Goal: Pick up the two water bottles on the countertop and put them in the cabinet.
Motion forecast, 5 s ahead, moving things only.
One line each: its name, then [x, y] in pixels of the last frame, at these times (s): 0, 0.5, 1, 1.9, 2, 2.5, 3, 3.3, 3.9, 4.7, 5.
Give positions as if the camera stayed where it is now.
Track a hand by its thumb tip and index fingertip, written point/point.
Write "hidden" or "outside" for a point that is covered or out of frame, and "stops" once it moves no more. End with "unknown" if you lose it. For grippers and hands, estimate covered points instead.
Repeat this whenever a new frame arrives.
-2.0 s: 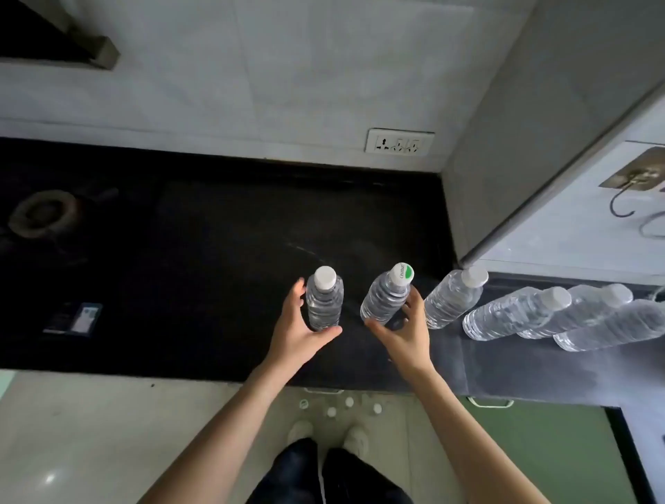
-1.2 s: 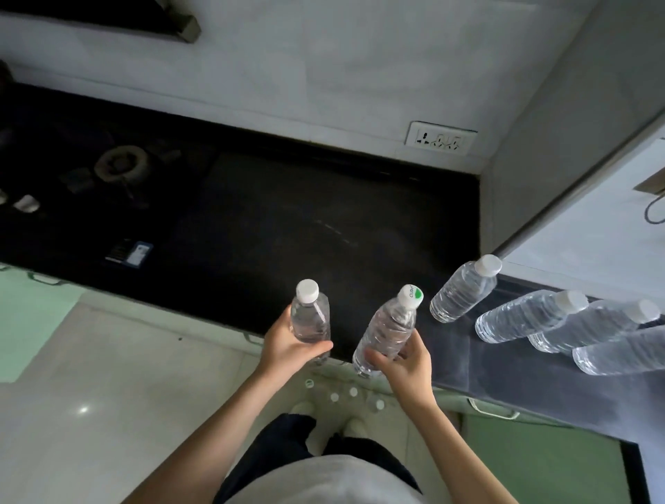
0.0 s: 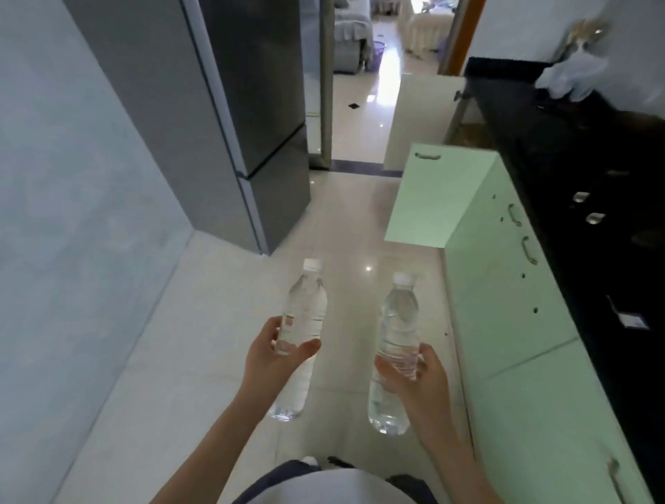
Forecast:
clear water bottle with white cap: [298, 341] [249, 212] [283, 97] [371, 39] [384, 38] [433, 32] [437, 84] [430, 129] [436, 178] [450, 188] [450, 189]
clear water bottle with green-marked cap: [395, 353] [328, 221] [335, 112] [402, 66] [413, 62] [450, 56] [442, 103] [434, 149] [440, 193] [453, 197] [453, 202]
left hand: [320, 341]/[301, 327] [267, 228]/[257, 231] [294, 121]/[286, 120] [376, 56]/[372, 59] [387, 57]/[385, 57] [433, 51]/[433, 52] [434, 100]/[434, 102] [427, 142]/[428, 142] [438, 184]/[439, 185] [456, 194]/[451, 194] [457, 194]/[450, 194]
right hand: [374, 365]/[395, 353] [318, 237]/[332, 229] [326, 125]/[339, 126] [396, 72]/[405, 76] [406, 68]/[415, 72] [443, 61]/[449, 69] [436, 108]/[439, 113] [428, 152]/[432, 158] [436, 194]/[441, 197] [451, 195]/[454, 202] [453, 199]/[454, 208]

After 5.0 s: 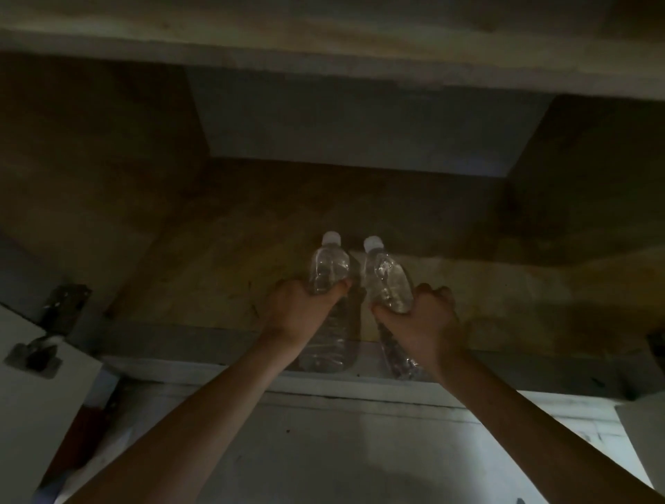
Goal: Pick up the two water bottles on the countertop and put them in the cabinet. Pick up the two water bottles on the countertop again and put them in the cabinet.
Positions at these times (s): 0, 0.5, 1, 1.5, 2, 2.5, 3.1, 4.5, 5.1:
clear water bottle with white cap: [328, 302] [319, 306] [326, 288] [329, 275] [329, 277] [344, 264] [344, 264] hidden hidden
clear water bottle with green-marked cap: [392, 307] [379, 311] [369, 290] [371, 276] [371, 279] [392, 273] [392, 273] hidden hidden
left hand: [351, 279]/[331, 308] [327, 370]/[314, 307] [333, 341]/[322, 290] [340, 319]/[329, 275] [338, 325]/[323, 279] [323, 359]/[312, 324] unknown
right hand: [370, 303]/[400, 308] [390, 371]/[397, 326] [367, 341]/[377, 301] [370, 319]/[385, 284] [369, 322]/[385, 287] [380, 358]/[397, 327] unknown

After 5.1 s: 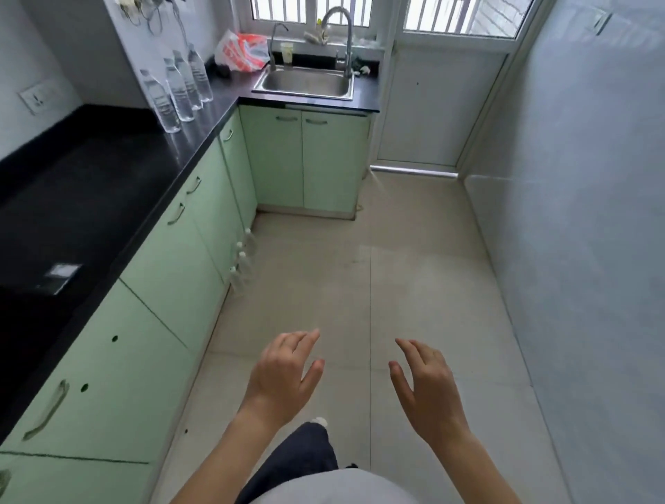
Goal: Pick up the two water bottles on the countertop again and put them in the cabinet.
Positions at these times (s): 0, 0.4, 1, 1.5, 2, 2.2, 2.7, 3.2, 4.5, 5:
clear water bottle with white cap: [161, 102] [161, 102] [161, 102] [161, 102] [161, 102] [161, 102] [158, 101] [162, 104] [310, 148] [358, 194]
clear water bottle with white cap: [179, 90] [179, 90] [179, 90] [179, 90] [179, 90] [179, 90] [177, 94] [179, 92] [268, 143] [301, 200]
left hand: [320, 358]/[316, 336] [329, 192]/[325, 188] [295, 108]/[286, 114] [235, 95]/[226, 105] [193, 87]/[184, 100] [183, 84]/[164, 91] [178, 101]/[153, 100] [176, 100]/[162, 104] [305, 144]/[313, 147] [349, 186]/[359, 195]
right hand: [394, 363]/[398, 345] [384, 195]/[387, 193] [333, 105]/[330, 107] [266, 91]/[262, 92] [210, 79]/[205, 81] [199, 80]/[189, 71] [185, 102]/[178, 95] [187, 100]/[181, 95] [278, 141]/[269, 143] [308, 195]/[301, 197]

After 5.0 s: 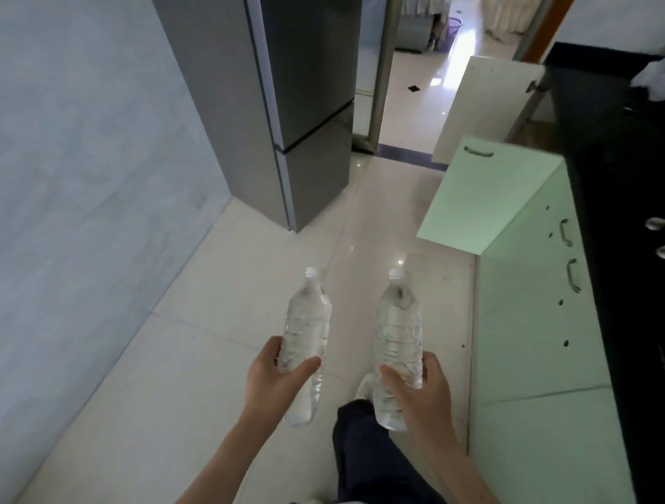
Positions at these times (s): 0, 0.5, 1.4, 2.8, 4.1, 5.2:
clear water bottle with white cap: [306, 346] [357, 154] [408, 50] [514, 71] [506, 187] [506, 194]
clear water bottle with white cap: [398, 349] [423, 169] [447, 62] [517, 88] [504, 207] [504, 211]
left hand: [316, 362]/[300, 356] [366, 162]/[350, 167] [414, 54]/[406, 56] [511, 74]/[511, 73] [504, 186]/[503, 185] [498, 192]/[505, 191]
right hand: [384, 372]/[398, 365] [412, 182]/[422, 179] [438, 63]/[447, 65] [506, 88]/[509, 90] [499, 203]/[500, 205] [495, 208]/[503, 208]

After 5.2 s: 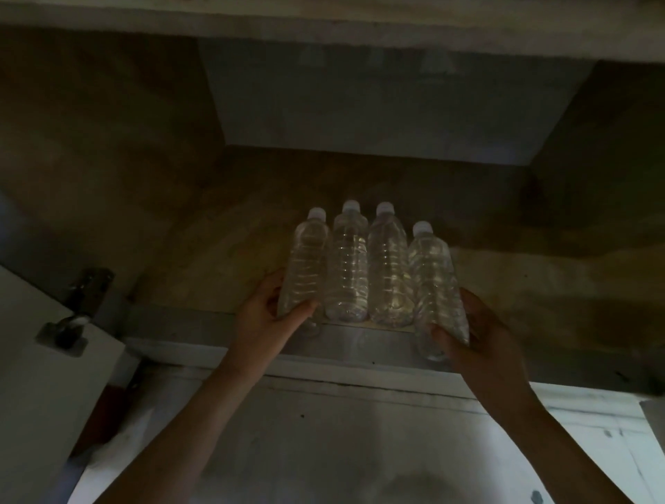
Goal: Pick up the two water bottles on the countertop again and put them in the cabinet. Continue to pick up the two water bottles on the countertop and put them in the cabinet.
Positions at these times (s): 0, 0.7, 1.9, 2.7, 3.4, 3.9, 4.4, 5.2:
clear water bottle with white cap: [306, 272] [308, 258] hidden hidden hidden hidden hidden hidden
clear water bottle with white cap: [436, 292] [432, 270] hidden hidden hidden hidden hidden hidden
left hand: [315, 303]/[303, 276] [319, 283]/[308, 256] unknown
right hand: [425, 325]/[438, 294] [422, 297]/[431, 270] unknown

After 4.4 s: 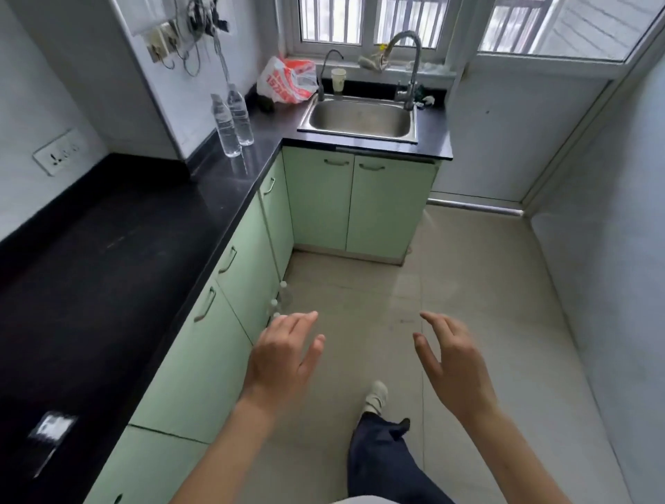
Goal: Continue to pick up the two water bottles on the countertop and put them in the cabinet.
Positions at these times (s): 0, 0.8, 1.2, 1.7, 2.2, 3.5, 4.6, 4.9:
clear water bottle with white cap: [226, 127] [226, 127] [226, 127] [226, 127] [222, 125] [339, 202] outside outside
clear water bottle with white cap: [240, 115] [240, 115] [240, 115] [240, 115] [237, 114] [280, 176] outside outside
left hand: [317, 334]/[313, 320] [304, 172]/[299, 171] [260, 119]/[253, 122] [247, 119]/[226, 125] [237, 126]/[217, 129] [333, 198]/[340, 209] outside outside
right hand: [419, 336]/[423, 319] [338, 163]/[337, 158] [299, 113]/[297, 111] [264, 110]/[257, 103] [243, 122]/[234, 111] [295, 181]/[280, 179] outside outside

